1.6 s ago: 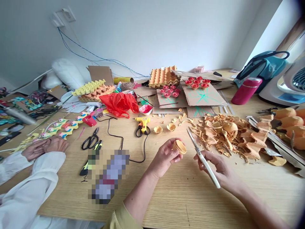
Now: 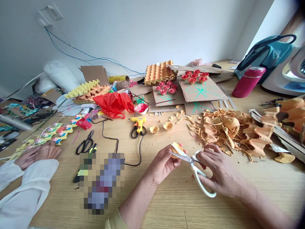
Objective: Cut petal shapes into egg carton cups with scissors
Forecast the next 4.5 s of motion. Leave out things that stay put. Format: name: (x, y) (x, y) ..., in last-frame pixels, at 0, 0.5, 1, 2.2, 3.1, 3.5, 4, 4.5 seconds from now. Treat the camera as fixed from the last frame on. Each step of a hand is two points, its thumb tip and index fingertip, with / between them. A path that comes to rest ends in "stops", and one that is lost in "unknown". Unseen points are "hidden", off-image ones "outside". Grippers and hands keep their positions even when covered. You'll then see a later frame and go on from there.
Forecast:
white-handled scissors: (194, 166) (195, 166) (194, 166) (194, 165) (203, 158) (201, 158) (194, 164) (194, 163)
orange egg carton cup: (178, 149) (177, 149) (177, 149) (176, 147) (171, 146) (174, 145) (173, 145) (176, 147)
orange egg carton cup: (178, 149) (176, 150) (177, 149) (176, 148) (171, 146) (174, 146) (172, 145) (175, 147)
orange egg carton cup with red stain: (177, 151) (176, 151) (176, 151) (175, 148) (171, 148) (173, 148) (171, 146) (175, 148)
left hand: (172, 151)/(182, 146) (171, 150)/(181, 146) (175, 152)/(179, 144) (178, 155)/(176, 142) (167, 147)/(173, 138) (168, 148)/(172, 137) (175, 152)/(174, 140) (180, 156)/(177, 142)
right hand: (195, 172)/(205, 172) (196, 171)/(206, 174) (194, 171)/(204, 172) (195, 171)/(204, 173) (198, 160)/(201, 166) (198, 161)/(200, 167) (193, 169)/(200, 170) (193, 170)/(200, 169)

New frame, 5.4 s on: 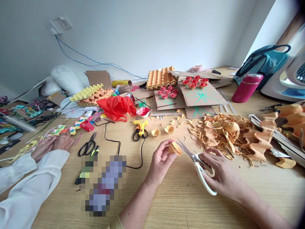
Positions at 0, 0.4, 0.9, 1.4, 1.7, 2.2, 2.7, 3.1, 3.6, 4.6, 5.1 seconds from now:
white-handled scissors: (197, 165) (194, 165) (195, 167) (195, 168) (196, 167) (198, 163) (208, 159) (212, 159) (206, 159) (193, 154) (193, 152)
orange egg carton cup: (175, 148) (176, 149) (177, 150) (175, 150) (175, 149) (173, 148) (174, 147) (175, 149) (169, 150) (178, 161) (181, 163)
orange egg carton cup: (175, 149) (176, 150) (176, 151) (175, 150) (175, 150) (172, 148) (174, 148) (175, 150) (169, 151) (182, 162) (183, 163)
orange egg carton cup with red stain: (174, 149) (175, 151) (176, 152) (174, 152) (174, 151) (172, 149) (174, 149) (175, 151) (169, 151) (184, 164) (185, 163)
left hand: (177, 153)/(174, 141) (182, 157)/(176, 144) (182, 159)/(176, 145) (182, 159)/(176, 144) (180, 158)/(173, 143) (176, 154)/(167, 139) (173, 152)/(172, 139) (172, 152)/(174, 141) (171, 156)/(169, 144) (181, 168)/(179, 155) (185, 173)/(182, 157)
right hand: (196, 169)/(201, 170) (194, 170)/(197, 167) (194, 172)/(203, 173) (195, 173)/(204, 175) (195, 173)/(205, 177) (197, 168)/(206, 174) (205, 159)/(199, 169) (213, 155)/(201, 167) (203, 157)/(197, 167) (184, 168)/(187, 161) (185, 169)/(187, 160)

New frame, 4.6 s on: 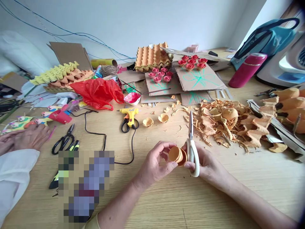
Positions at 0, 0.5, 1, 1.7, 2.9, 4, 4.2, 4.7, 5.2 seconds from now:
white-handled scissors: (192, 146) (193, 145) (194, 145) (196, 145) (193, 147) (197, 143) (197, 143) (191, 149) (191, 149)
orange egg carton cup: (174, 155) (178, 157) (167, 146) (166, 153) (177, 160) (152, 141) stops
orange egg carton cup: (179, 156) (180, 157) (181, 155) (185, 151) (181, 159) (164, 153) (164, 148) (178, 161) (178, 161)
left hand: (178, 163)/(176, 148) (183, 168)/(179, 150) (170, 153)/(168, 140) (174, 161)/(172, 144) (182, 169)/(182, 150) (166, 159)/(167, 147) (167, 154)/(167, 140) (182, 171)/(183, 151) (183, 171)/(184, 151)
right hand: (183, 164)/(184, 154) (184, 165)/(184, 153) (185, 164)/(184, 152) (194, 152)/(188, 151) (184, 167)/(183, 153) (187, 159)/(187, 148) (186, 159)/(186, 148) (185, 168)/(183, 156) (184, 167)/(181, 155)

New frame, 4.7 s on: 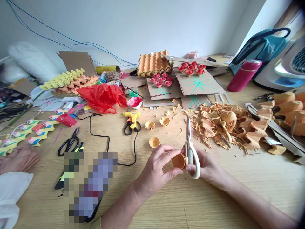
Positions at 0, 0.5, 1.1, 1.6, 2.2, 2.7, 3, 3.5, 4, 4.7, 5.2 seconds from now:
white-handled scissors: (191, 149) (191, 150) (193, 150) (193, 150) (194, 148) (195, 146) (197, 146) (199, 142) (207, 139) (189, 155) (202, 146)
orange egg carton cup: (179, 161) (179, 162) (180, 161) (181, 163) (181, 161) (180, 160) (182, 156) (183, 151) (172, 138) (172, 142) (172, 142)
orange egg carton cup with red stain: (179, 160) (179, 161) (180, 160) (181, 162) (180, 160) (178, 159) (177, 158) (182, 178) (177, 156) (159, 147) (176, 157)
left hand: (183, 171)/(183, 152) (183, 171)/(185, 152) (183, 172)/(183, 152) (184, 173)/(184, 154) (182, 170)/(182, 152) (180, 168)/(179, 152) (175, 163)/(176, 153) (178, 170)/(182, 171) (171, 152)/(177, 153) (155, 143)/(155, 140) (169, 151)/(175, 151)
right hand: (186, 167)/(183, 157) (185, 167)/(182, 156) (186, 161)/(181, 156) (187, 164)/(183, 157) (186, 166)/(186, 155) (184, 164)/(186, 154) (185, 162)/(186, 153) (188, 154)/(189, 148) (196, 150)/(196, 143) (191, 159)/(197, 160) (201, 148)/(206, 149)

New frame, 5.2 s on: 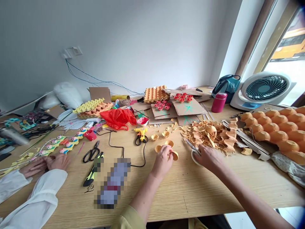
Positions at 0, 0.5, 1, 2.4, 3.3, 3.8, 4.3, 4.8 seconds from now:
white-handled scissors: (194, 151) (194, 152) (183, 146) (184, 164) (204, 147) (202, 147) (210, 143) (195, 146)
orange egg carton cup with red stain: (175, 156) (177, 153) (178, 160) (162, 139) (185, 155) (187, 152) stops
left hand: (170, 153)/(174, 152) (176, 151)/(176, 152) (183, 161)/(183, 160) (160, 142)/(163, 141) (172, 146)/(171, 147) (187, 163)/(190, 150) (174, 152)/(176, 144) (163, 154)/(161, 143)
right hand: (194, 152)/(197, 153) (191, 152)/(196, 157) (182, 156)/(179, 150) (181, 162)/(180, 173) (202, 147)/(195, 152) (200, 146)/(194, 149) (208, 142)/(202, 146) (193, 152)/(197, 153)

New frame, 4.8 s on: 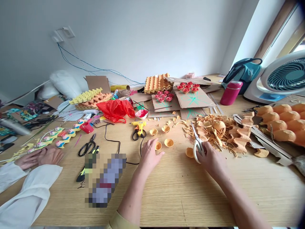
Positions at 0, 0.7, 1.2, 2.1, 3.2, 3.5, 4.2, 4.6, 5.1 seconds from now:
white-handled scissors: (198, 144) (191, 146) (194, 146) (194, 146) (193, 150) (193, 150) (199, 145) stops
orange egg carton cup: (158, 146) (182, 155) (178, 150) (180, 154) (183, 153) (183, 154) (174, 149) (178, 153) (178, 152)
orange egg carton cup with red stain: (190, 153) (182, 156) (180, 152) (181, 155) (183, 156) (183, 156) (186, 149) (184, 150) (184, 150)
left hand: (161, 152)/(160, 139) (187, 163)/(186, 149) (185, 157)/(180, 145) (185, 161)/(182, 147) (188, 162)/(184, 147) (187, 162)/(185, 148) (177, 155)/(175, 142) (179, 159)/(181, 146) (179, 158)/(179, 147)
right hand: (195, 150)/(200, 152) (189, 152)/(195, 153) (185, 155)/(188, 150) (186, 154)/(187, 150) (189, 153)/(184, 153) (189, 153)/(183, 152) (191, 150)/(188, 147) (185, 155)/(189, 148) (187, 154)/(189, 149)

